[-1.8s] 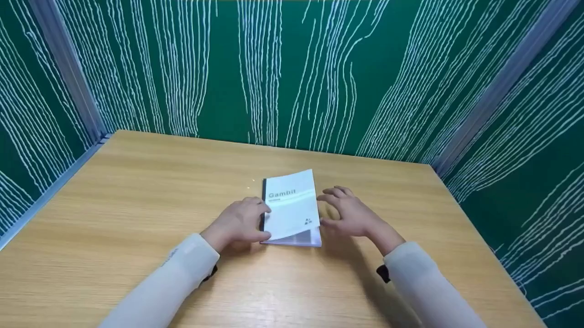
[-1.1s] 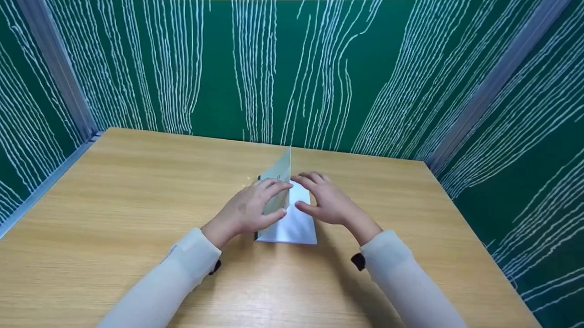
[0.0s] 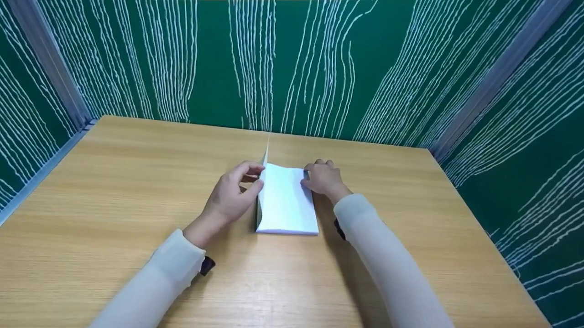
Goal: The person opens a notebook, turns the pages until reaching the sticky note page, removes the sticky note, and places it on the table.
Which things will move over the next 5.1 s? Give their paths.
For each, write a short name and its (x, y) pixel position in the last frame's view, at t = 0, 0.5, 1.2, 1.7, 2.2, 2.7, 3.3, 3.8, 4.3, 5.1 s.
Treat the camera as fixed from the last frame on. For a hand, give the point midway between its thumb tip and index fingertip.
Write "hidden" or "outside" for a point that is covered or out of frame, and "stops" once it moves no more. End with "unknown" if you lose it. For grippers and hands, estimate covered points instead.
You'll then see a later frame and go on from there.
left hand: (275, 173) (275, 173) (271, 172) (266, 169) (269, 169) (273, 176) (265, 170) (262, 171) stops
right hand: (315, 174) (314, 174) (313, 167) (305, 160) (286, 160) (276, 163) (307, 165) (314, 173) stops

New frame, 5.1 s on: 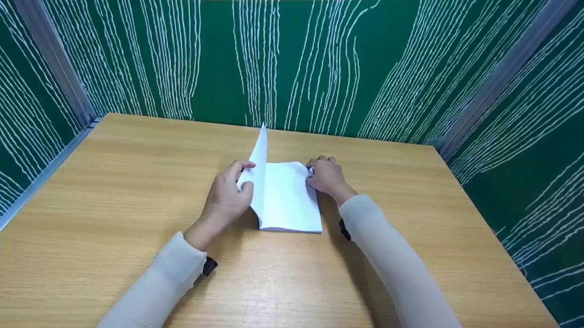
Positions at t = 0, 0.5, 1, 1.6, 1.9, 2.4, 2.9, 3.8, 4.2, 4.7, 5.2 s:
right hand: (317, 172) (316, 163) (303, 161) (292, 164) (284, 168) (274, 170) (280, 168) (319, 175) (320, 176) (318, 175) (318, 166)

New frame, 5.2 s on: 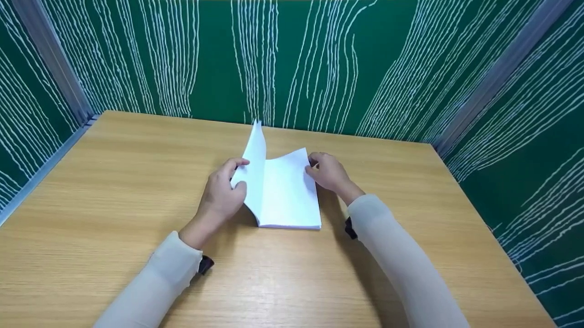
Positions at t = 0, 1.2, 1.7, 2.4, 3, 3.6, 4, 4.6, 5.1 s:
right hand: (317, 164) (281, 172) (279, 175) (318, 171) unknown

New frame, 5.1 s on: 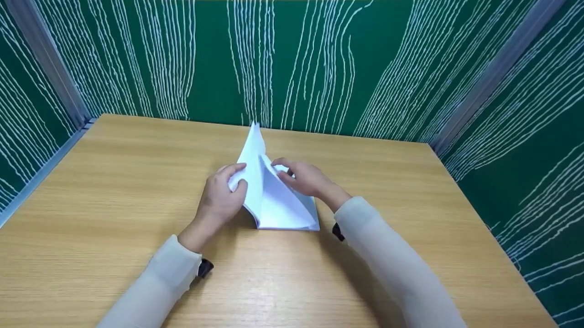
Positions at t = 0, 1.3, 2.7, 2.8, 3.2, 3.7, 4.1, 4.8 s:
right hand: (286, 170) (275, 180) (316, 173) (316, 173) (316, 170) (308, 161) (302, 156) (284, 166)

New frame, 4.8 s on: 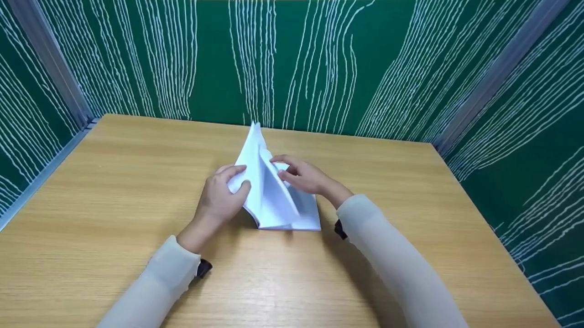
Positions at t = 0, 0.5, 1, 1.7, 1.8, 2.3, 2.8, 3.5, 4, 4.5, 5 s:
right hand: (285, 166) (276, 173) (302, 170) (318, 175) (318, 175) (316, 175) (311, 163) (298, 164) (284, 171) (283, 172) (316, 173)

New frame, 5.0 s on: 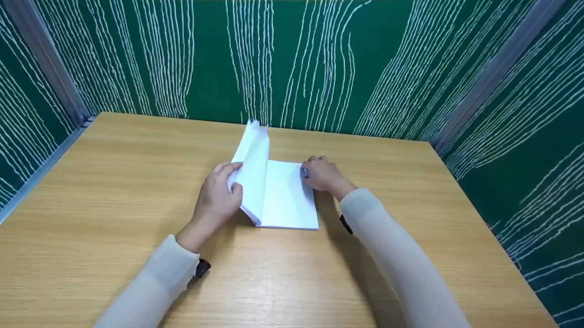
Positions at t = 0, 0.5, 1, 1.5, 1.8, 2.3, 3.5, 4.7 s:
right hand: (313, 172) (316, 173) (315, 173) (312, 163) (300, 166) (281, 171) (286, 196) (284, 194)

